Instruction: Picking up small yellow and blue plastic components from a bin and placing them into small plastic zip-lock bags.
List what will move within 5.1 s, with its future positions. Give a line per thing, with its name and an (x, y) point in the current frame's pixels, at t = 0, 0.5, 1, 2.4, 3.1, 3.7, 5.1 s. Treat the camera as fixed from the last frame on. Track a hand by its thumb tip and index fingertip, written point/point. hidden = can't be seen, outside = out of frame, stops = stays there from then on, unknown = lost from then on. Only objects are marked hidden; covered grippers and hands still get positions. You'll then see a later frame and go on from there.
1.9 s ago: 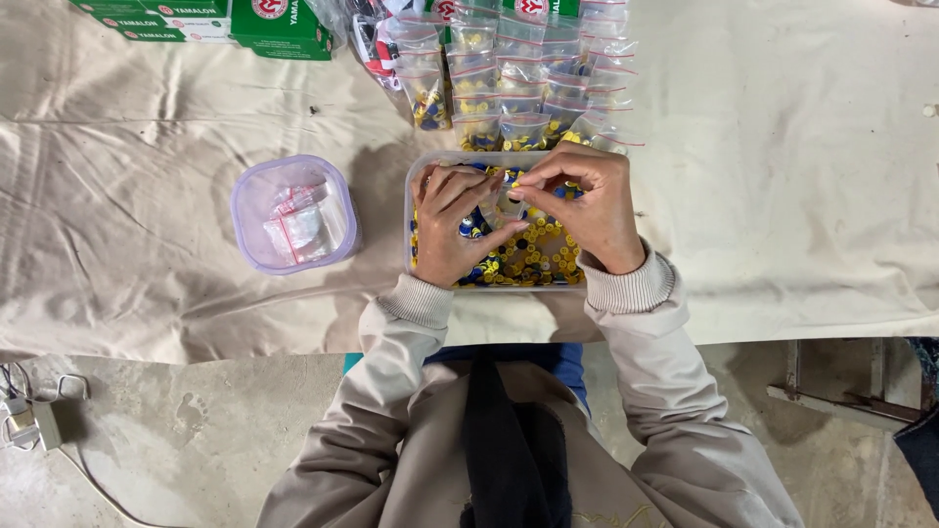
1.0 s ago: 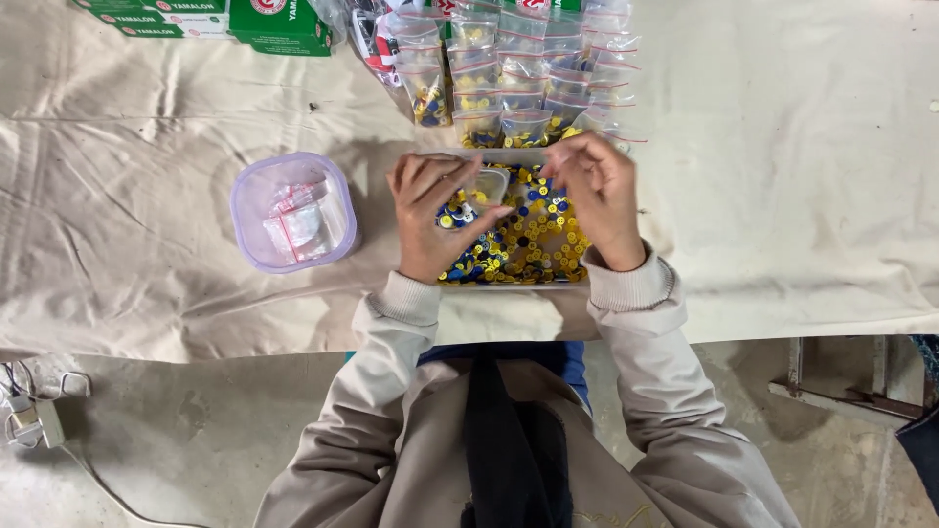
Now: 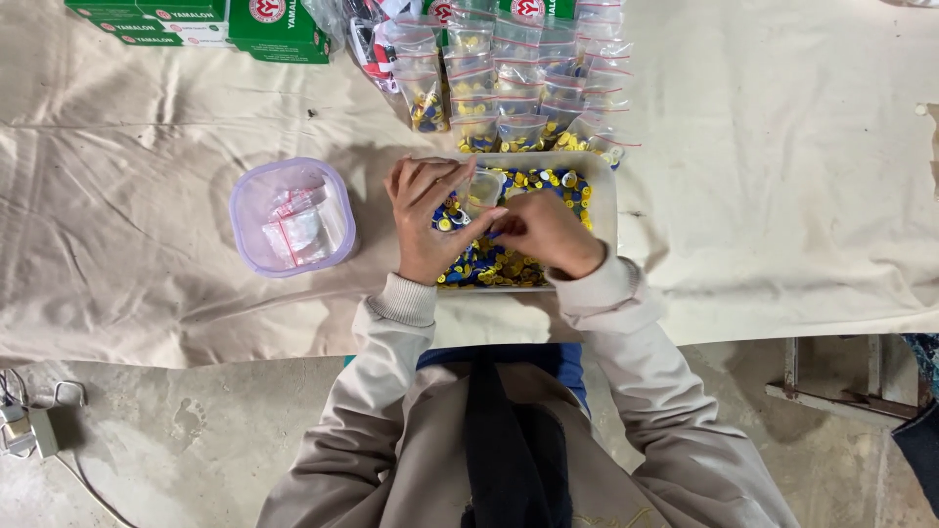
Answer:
small clear zip-lock bag: (481, 192) (508, 207) (507, 207) (503, 202) (494, 194) (506, 203) (508, 205)
small blue button: (496, 232) (545, 191) (535, 198) hidden hidden hidden hidden
small yellow button: hidden hidden hidden hidden hidden (559, 221) (520, 179)
left hand: (499, 202)/(475, 159) (524, 220)/(506, 178) (524, 218)/(506, 177) (524, 218)/(501, 175) (512, 206)/(490, 164) (522, 216)/(506, 172) (525, 217)/(509, 180)
right hand: (495, 236)/(501, 234) (542, 200)/(538, 182) (538, 202)/(530, 188) (536, 183)/(539, 142) (490, 266)/(487, 248) (558, 217)/(552, 204) (518, 184)/(522, 172)

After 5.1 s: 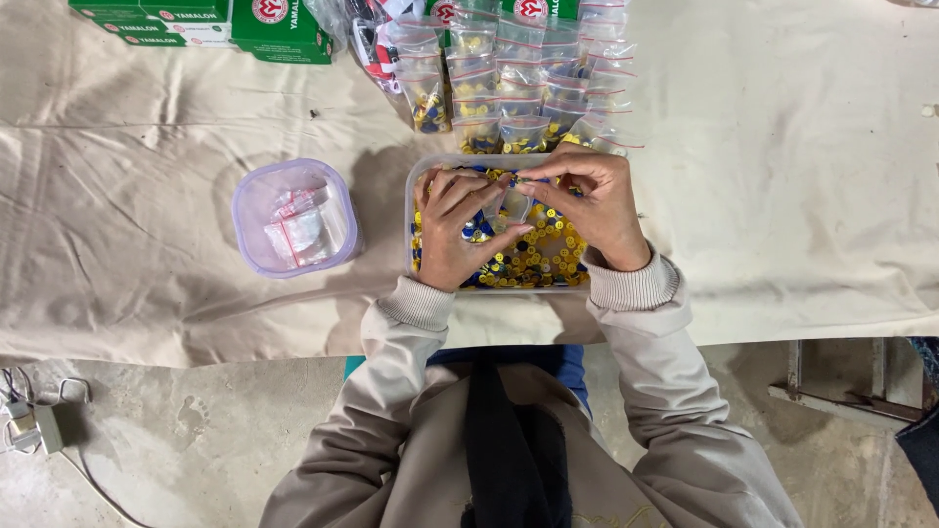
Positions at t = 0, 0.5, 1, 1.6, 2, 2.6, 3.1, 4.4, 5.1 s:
small clear zip-lock bag: (508, 207) (507, 207) (508, 206) (477, 181) (486, 186) (508, 204) stops
left hand: (525, 219)/(509, 182) (526, 219)/(507, 185) (526, 219)/(509, 180) (497, 192)/(470, 149) (503, 194)/(479, 153) (524, 218)/(505, 174) (526, 218)/(507, 176) stops
right hand: (518, 186)/(521, 174) (524, 195)/(528, 180) (517, 190)/(524, 141) (493, 231)/(503, 222) (495, 225)/(502, 220) (536, 193)/(539, 171) (532, 190)/(539, 167) (518, 197)/(522, 185) (521, 197)/(513, 186)

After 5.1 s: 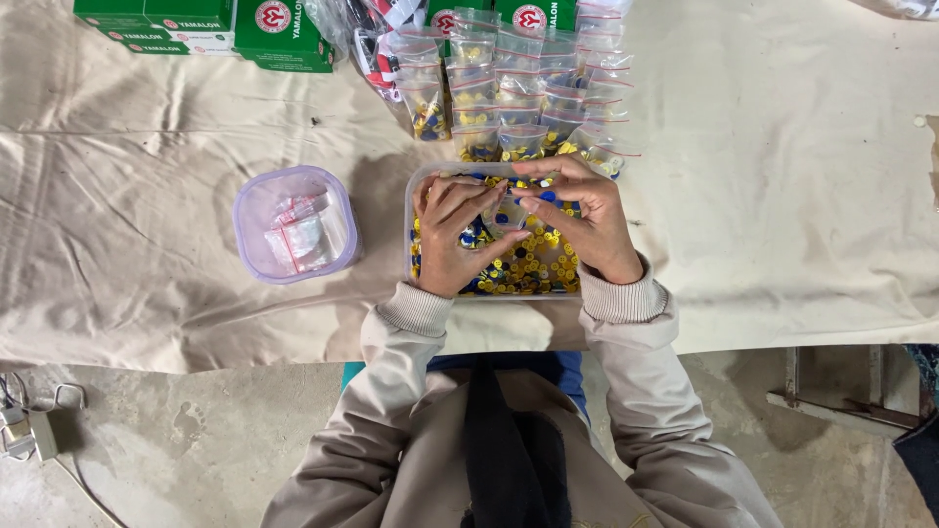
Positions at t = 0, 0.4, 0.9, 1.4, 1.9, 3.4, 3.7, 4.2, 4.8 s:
small clear zip-lock bag: (505, 214) (503, 213) (481, 204) (476, 205) (486, 205) (495, 213) (495, 214) (494, 213) (487, 207)
left hand: (523, 226)/(504, 190) (518, 223)/(502, 188) (498, 217)/(474, 176) (498, 216)/(460, 163) (505, 220)/(471, 168) (513, 225)/(490, 177) (512, 226)/(490, 178) (510, 223)/(490, 178) (506, 220)/(476, 174)
right hand: (519, 203)/(511, 192) (515, 203)/(501, 184) (524, 174)/(526, 152) (480, 220)/(483, 213) (506, 222)/(506, 215) (520, 205)/(514, 190) (515, 215)/(511, 202) (512, 210)/(505, 201) (513, 195)/(510, 190)

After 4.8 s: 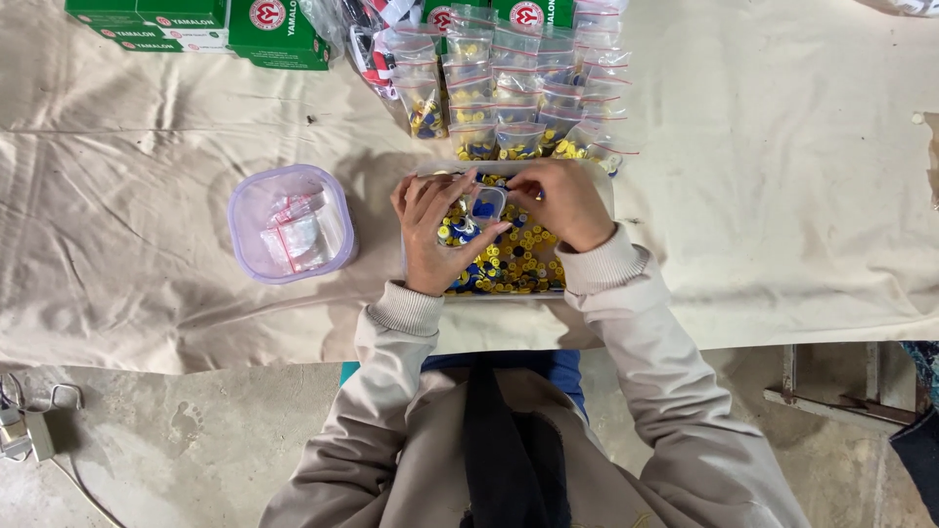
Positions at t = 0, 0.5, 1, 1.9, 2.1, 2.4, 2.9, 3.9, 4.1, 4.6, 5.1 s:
right hand: (512, 193)/(509, 188) (498, 211)/(510, 207) (492, 201)/(505, 214) (515, 203)/(519, 188) (516, 205)/(520, 190) (514, 203)/(516, 187) (514, 182)/(513, 169) (506, 213)/(505, 206) (519, 204)/(517, 189) (509, 214)/(506, 193) (506, 207)/(509, 193)

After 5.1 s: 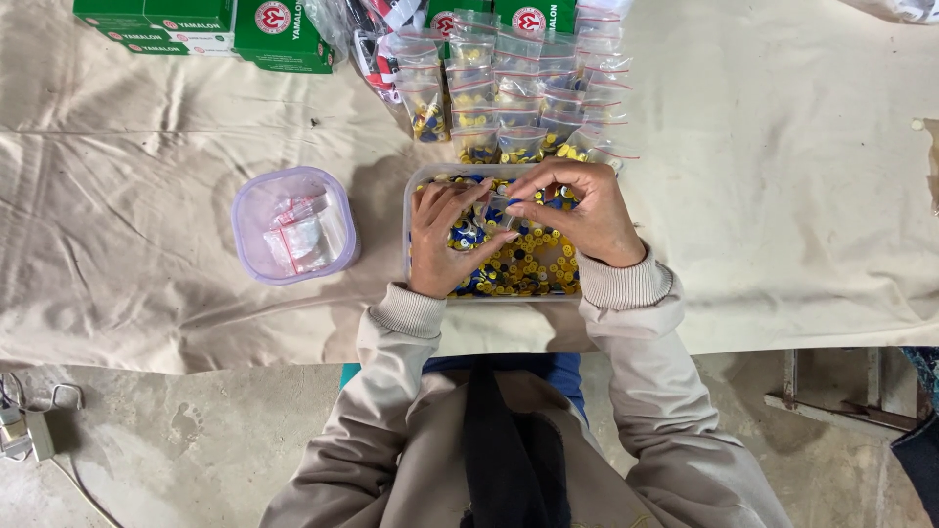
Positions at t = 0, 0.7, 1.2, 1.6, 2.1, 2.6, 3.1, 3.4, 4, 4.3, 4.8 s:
small clear zip-lock bag: (494, 214) (489, 212) (475, 204) (478, 207) (487, 207) (496, 214) (494, 215) (494, 215) (489, 213) (471, 202) (474, 205)
left hand: (511, 227)/(489, 182) (508, 226)/(481, 179) (497, 216)/(458, 170) (498, 219)/(463, 171) (502, 219)/(478, 173) (513, 225)/(496, 176) (511, 226)/(495, 178) (512, 229)/(491, 177) (506, 225)/(478, 176) (493, 213)/(453, 167) (496, 216)/(458, 168)
right hand: (506, 210)/(510, 196) (512, 192)/(512, 167) (480, 219)/(484, 216) (486, 229)/(490, 227) (529, 213)/(530, 205) (517, 220)/(515, 212) (509, 214)/(511, 208) (501, 208)/(501, 188) (500, 209)/(498, 173) (500, 206)/(495, 200) (486, 235)/(493, 235)

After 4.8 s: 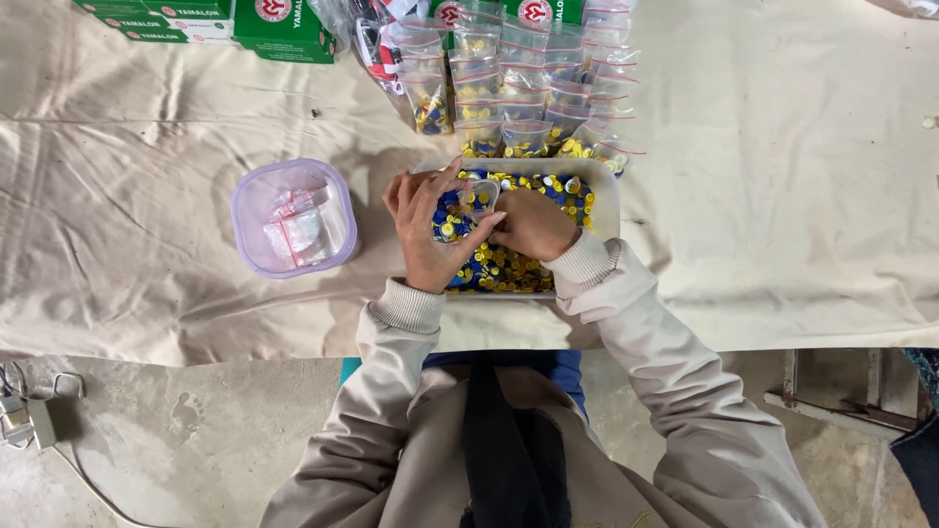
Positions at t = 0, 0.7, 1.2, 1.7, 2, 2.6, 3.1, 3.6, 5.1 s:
small clear zip-lock bag: (477, 199) (490, 204) (492, 205) (490, 206) (489, 205) (475, 212) (513, 214) (521, 226) (427, 111)
small blue button: hidden (520, 193) (505, 189) (499, 191) hidden hidden hidden hidden hidden
left hand: (499, 211)/(462, 162) (507, 217)/(479, 167) (507, 217)/(481, 167) (506, 217)/(481, 166) (508, 217)/(478, 164) (498, 213)/(473, 162) (521, 249)/(520, 216) (520, 210)/(533, 211) (425, 94)/(416, 64)
right hand: (489, 230)/(496, 230) (518, 204)/(517, 184) (508, 193)/(510, 185) (505, 191)/(503, 190) (520, 166)/(519, 149) (483, 219)/(479, 171) (517, 208)/(524, 200) (523, 201)/(527, 207) (541, 240)/(533, 232)

